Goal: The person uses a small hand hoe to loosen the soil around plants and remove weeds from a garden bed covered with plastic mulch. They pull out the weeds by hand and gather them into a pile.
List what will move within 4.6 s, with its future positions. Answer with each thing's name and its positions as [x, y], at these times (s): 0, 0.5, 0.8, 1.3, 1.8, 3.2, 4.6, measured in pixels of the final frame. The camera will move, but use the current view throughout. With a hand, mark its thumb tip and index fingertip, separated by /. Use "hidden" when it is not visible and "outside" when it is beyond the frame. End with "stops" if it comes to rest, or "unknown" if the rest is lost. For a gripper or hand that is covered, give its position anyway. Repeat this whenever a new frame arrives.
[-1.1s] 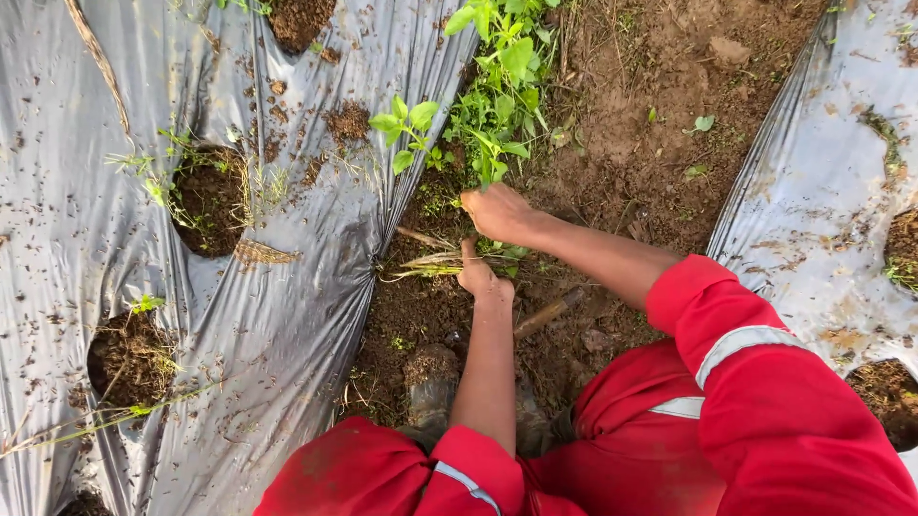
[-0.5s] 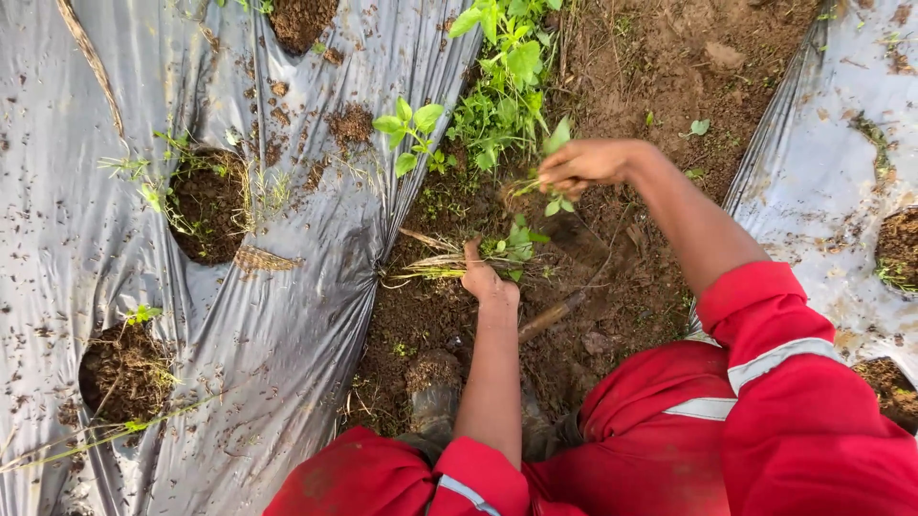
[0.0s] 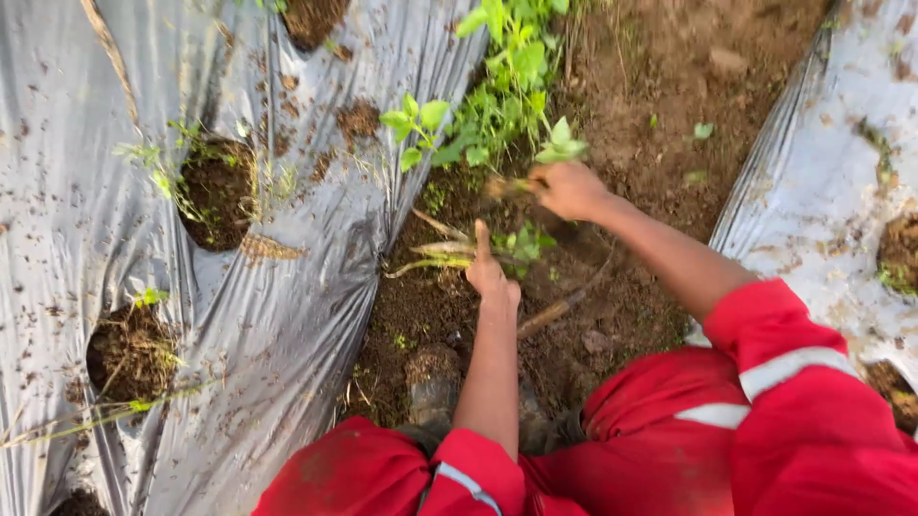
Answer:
broad-leaved light green weed: [415, 129] [415, 129] [415, 129] [415, 129] [415, 129] [415, 129] [604, 150]
left hand: [481, 222]/[487, 260] [477, 238]/[468, 282] [476, 243]/[465, 284] [480, 244]/[466, 285] [481, 240]/[470, 276] [457, 229]/[471, 237] [493, 218]/[494, 251]
right hand: [534, 191]/[535, 197] [436, 219]/[432, 175] [435, 195]/[434, 191] [427, 215]/[453, 187] [485, 212]/[484, 206] [467, 215]/[472, 209] [567, 139]/[567, 149]

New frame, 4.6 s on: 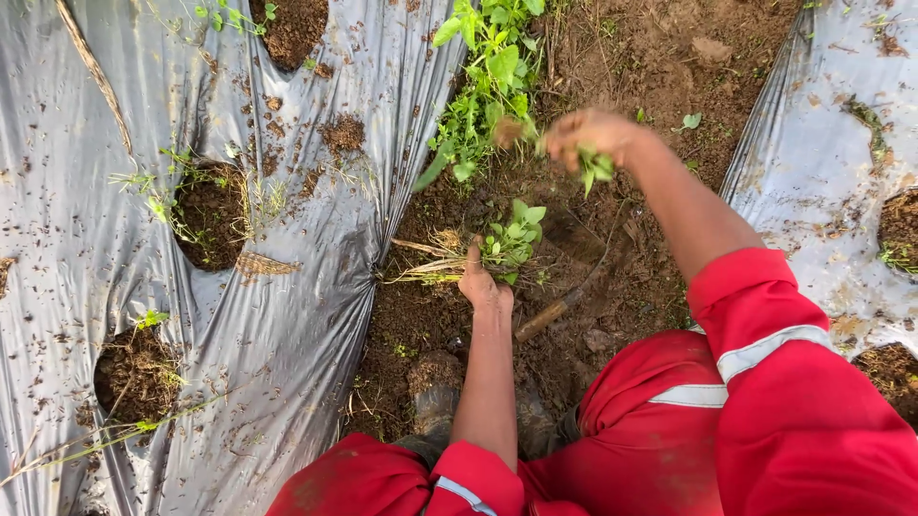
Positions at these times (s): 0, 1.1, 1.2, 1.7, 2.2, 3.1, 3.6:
bunch of weeds with roots: [473, 254] [451, 242] [452, 245] [452, 248] [459, 247] [474, 230] [476, 224]
small wooden-handled hand hoe: [568, 300] [568, 300] [568, 300] [568, 300] [568, 300] [568, 300] [611, 256]
left hand: [483, 226]/[486, 259] [466, 216]/[435, 257] [467, 220]/[440, 264] [460, 229]/[438, 267] [467, 240]/[448, 268] [492, 210]/[471, 240] [480, 208]/[476, 241]
right hand: [551, 143]/[553, 153] [462, 196]/[474, 178] [471, 197]/[473, 201] [486, 204]/[480, 210] [561, 169]/[572, 175] [564, 268]/[566, 242] [625, 274]/[627, 256]

